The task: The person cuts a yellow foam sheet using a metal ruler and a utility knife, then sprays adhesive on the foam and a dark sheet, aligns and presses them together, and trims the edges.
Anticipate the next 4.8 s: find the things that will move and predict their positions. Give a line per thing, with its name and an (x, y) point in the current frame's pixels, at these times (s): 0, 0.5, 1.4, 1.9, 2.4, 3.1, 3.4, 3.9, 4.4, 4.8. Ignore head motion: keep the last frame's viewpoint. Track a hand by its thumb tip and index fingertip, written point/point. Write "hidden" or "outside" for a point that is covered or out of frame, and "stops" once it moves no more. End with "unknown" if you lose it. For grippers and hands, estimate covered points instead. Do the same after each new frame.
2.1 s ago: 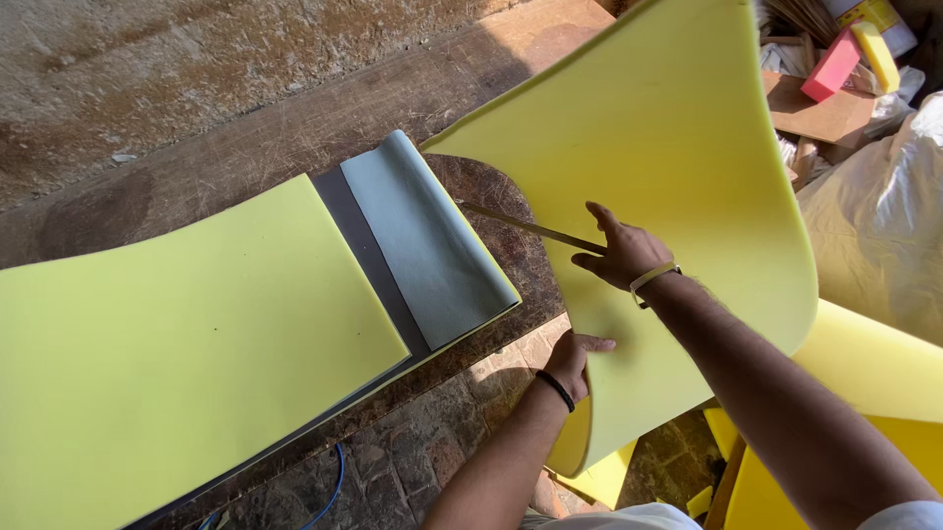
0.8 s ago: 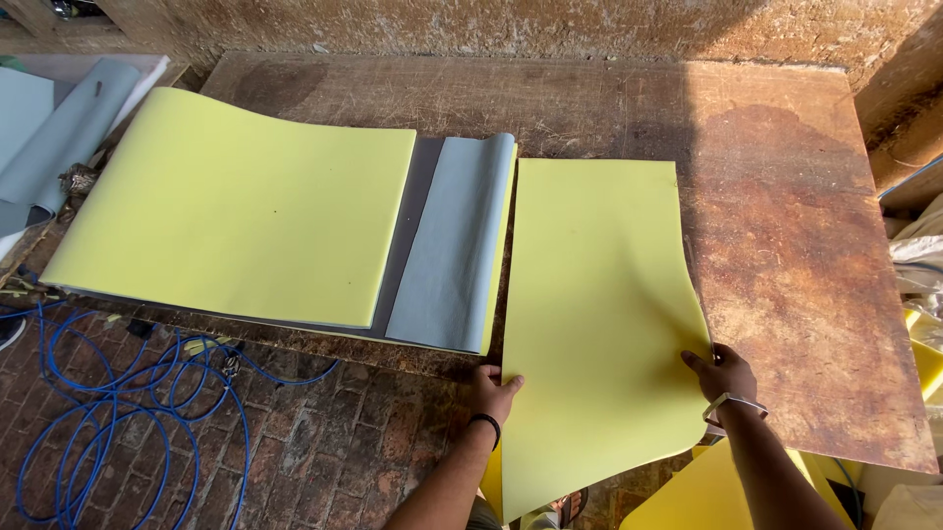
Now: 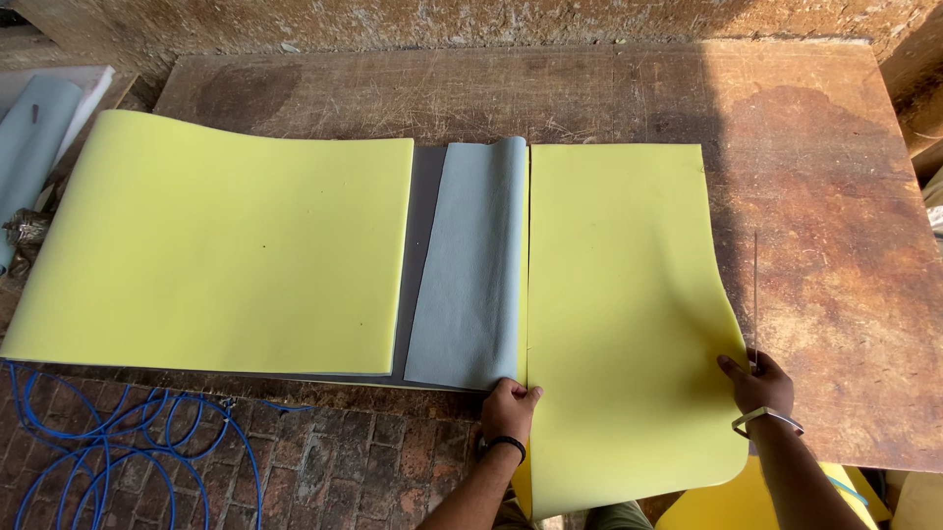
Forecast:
yellow foam sheet: (626, 317) (621, 315) (648, 320) stops
metal ruler blade: (756, 294) (750, 312) (576, 297) (589, 288) (628, 254) (643, 249) (640, 252) (656, 216) (613, 165) (611, 152)
dark sheet with grey-blue backing: (461, 265) (461, 265) (460, 259) (475, 270) (483, 260) stops
left hand: (538, 390)/(524, 396) (531, 393)/(515, 402) (489, 370)/(480, 378) (457, 335)/(436, 320) (491, 307)/(485, 285) (525, 239)/(496, 212) (583, 186)/(563, 153) (605, 168)/(595, 141) stops
right hand: (722, 357)/(738, 350) (713, 369)/(724, 366) (589, 343)/(608, 318) (599, 341)/(613, 315) (628, 307)/(619, 306) (632, 298)/(646, 317) (629, 298)/(643, 323) (643, 262)/(645, 255) (618, 215)/(624, 192) (614, 202)/(619, 180)

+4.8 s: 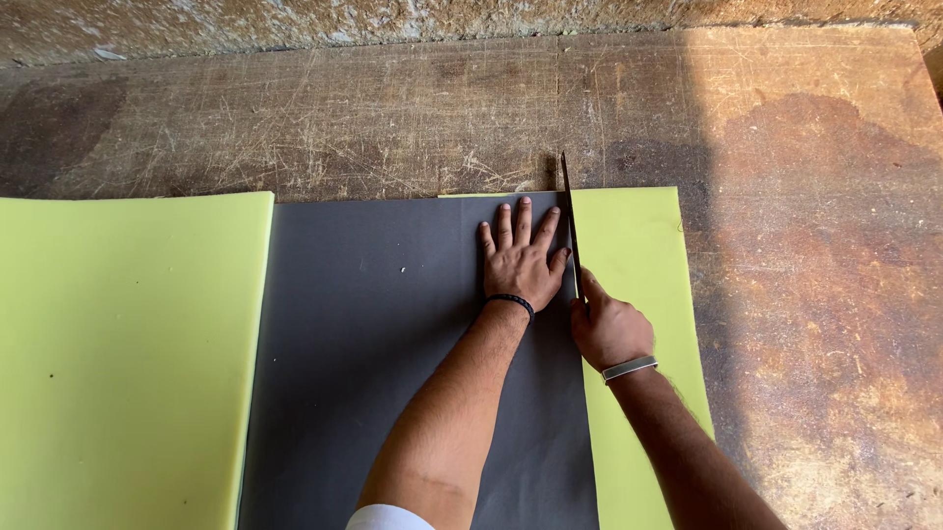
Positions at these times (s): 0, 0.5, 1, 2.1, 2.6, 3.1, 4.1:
metal ruler blade: (570, 228) (576, 307) (583, 335) outside outside outside outside
left hand: (564, 251)/(552, 207) (564, 251)/(552, 208) (569, 377)/(568, 327) (546, 522)/(544, 468) outside outside outside
right hand: (576, 304)/(582, 268) (581, 359)/(585, 325) (585, 425)/(591, 387) outside outside outside outside

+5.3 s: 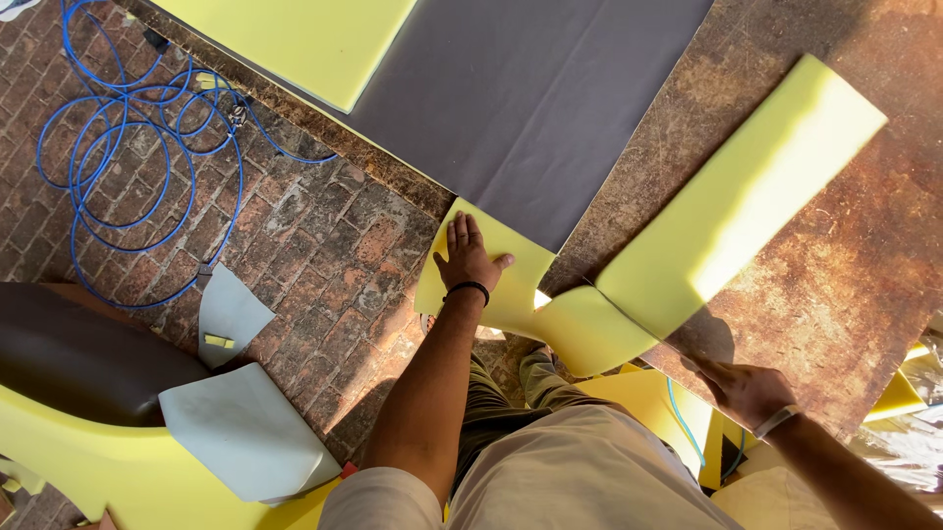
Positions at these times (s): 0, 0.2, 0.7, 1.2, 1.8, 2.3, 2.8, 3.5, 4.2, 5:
long yellow foam strip: (744, 199) (744, 199) (744, 199) (744, 199) (827, 243) (756, 247) (471, 303) outside outside (391, 475)
irregular yellow foam offcut: hidden hidden hidden hidden (510, 300) (466, 304) (265, 390) outside outside hidden
metal ruler blade: (637, 322) (646, 331) (623, 321) (697, 418) (734, 278) (748, 244) (526, 229) (216, 487) outside (510, 178)
left hand: (510, 258)/(468, 213) (513, 260)/(470, 214) (595, 311)/(530, 245) (590, 311)/(530, 247) (559, 302)/(555, 285) (406, 315)/(403, 313) (94, 506)/outside outside outside (376, 351)/(365, 332)
right hand: (700, 377)/(683, 351) (697, 391)/(688, 363) (663, 400)/(661, 373) (731, 486)/(731, 467) (689, 321)/(683, 341) (681, 286)/(682, 296) (526, 295)/(534, 301) (333, 457)/(342, 448) outside/(362, 521) (536, 240)/(539, 243)

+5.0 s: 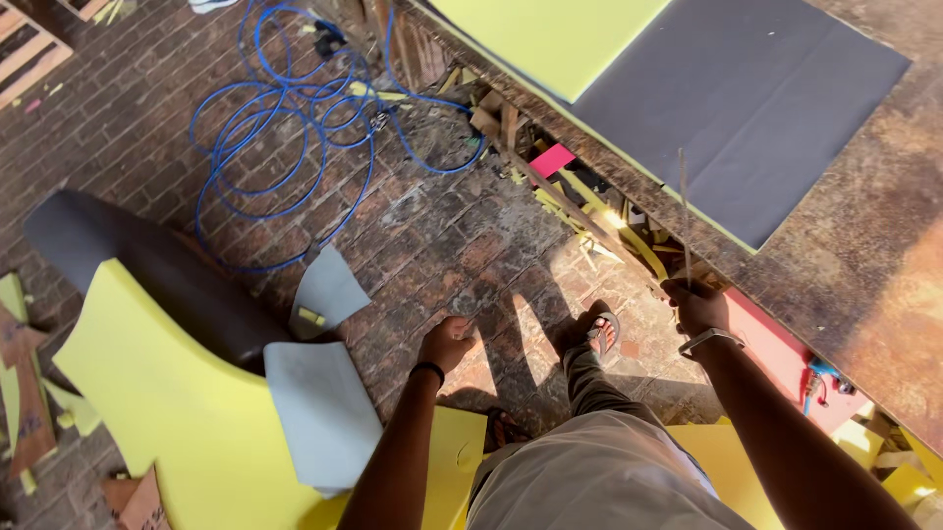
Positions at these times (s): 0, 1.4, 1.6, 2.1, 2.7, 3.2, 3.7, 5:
metal ruler blade: (685, 218) (744, 108) (705, 114) (653, 115) (620, 125) (607, 85) (601, 63) (601, 63)
dark sheet with grey-blue backing: (744, 110) (684, 98) (664, 103) (662, 105) (652, 75) stops
left hand: (472, 340)/(463, 321) (589, 158)/(584, 151) (566, 170)/(559, 157) (555, 178)/(552, 177) (508, 185)/(507, 176) (425, 153)/(428, 149) (394, 67)/(397, 64) outside
right hand: (668, 284)/(666, 288) (690, 192)/(690, 193) (664, 192)/(677, 191) (642, 195)/(664, 174) (610, 176)/(624, 166) (587, 154)/(608, 145) (492, 77)/(498, 73) (425, 50)/(446, 24)

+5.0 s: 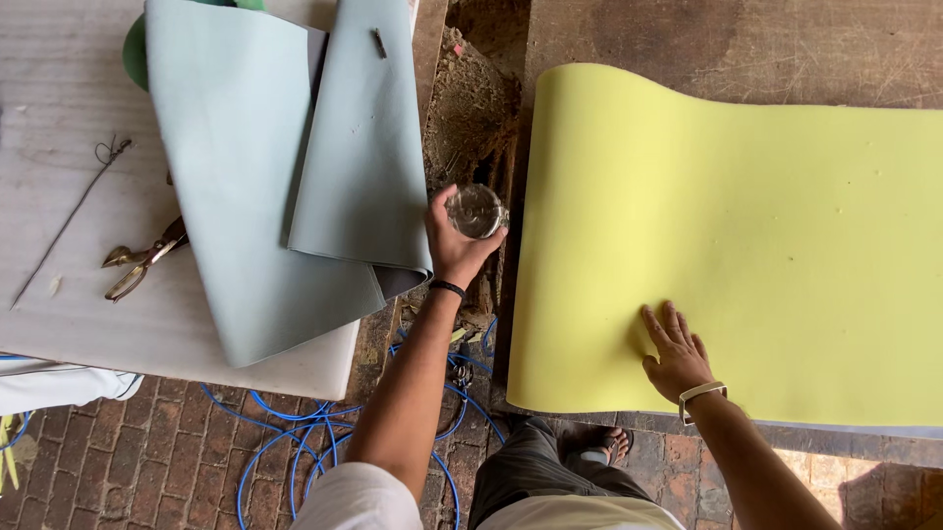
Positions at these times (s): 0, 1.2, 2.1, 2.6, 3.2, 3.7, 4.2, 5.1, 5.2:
metal spray gun with blue hose: (474, 213) outside outside outside outside outside outside outside outside
left hand: (503, 229)/(451, 186) outside outside outside outside outside outside outside outside
right hand: (649, 356)/(646, 304) outside outside outside outside outside outside outside outside

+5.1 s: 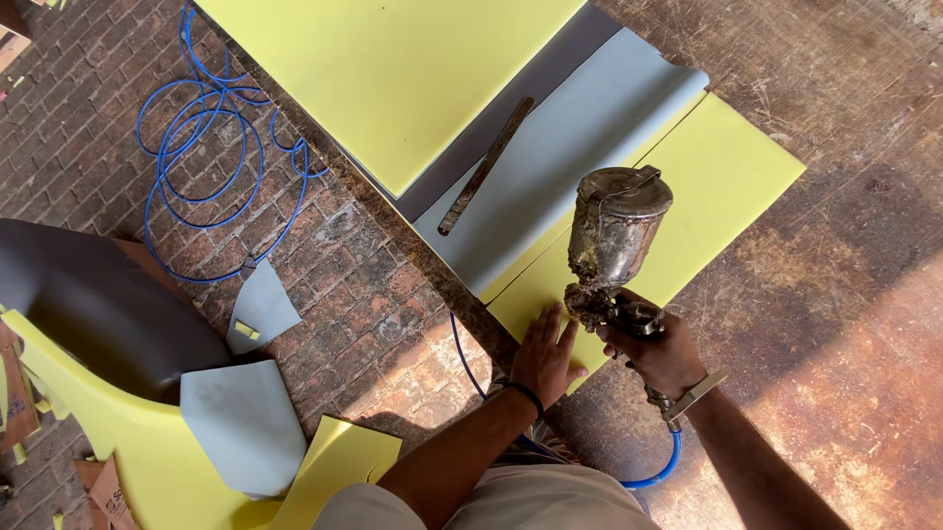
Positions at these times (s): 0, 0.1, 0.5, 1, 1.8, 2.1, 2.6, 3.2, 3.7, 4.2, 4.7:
metal spray gun with blue hose: (613, 262) (606, 265) (603, 278) (664, 250) (869, 175) (761, 209) (831, 187) (688, 249) (679, 252) (472, 178) (247, 78)
left hand: (585, 372)/(571, 319) (583, 369)/(572, 328) (593, 382)/(607, 355) (582, 374)/(608, 351) (589, 396)/(608, 370) (583, 382)/(604, 358) (581, 390)/(602, 365) (579, 381)/(601, 356) (564, 377)/(571, 362) (421, 277)/(429, 257) (237, 152)/(235, 155)
right hand: (606, 333)/(619, 293) (599, 337)/(609, 297) (603, 345)/(613, 309) (643, 320)/(656, 281) (791, 231)/(820, 212) (712, 269)/(745, 243) (757, 249)/(796, 227) (653, 318)/(675, 281) (630, 308)/(665, 284) (411, 248)/(464, 208) (313, 190)/(320, 170)

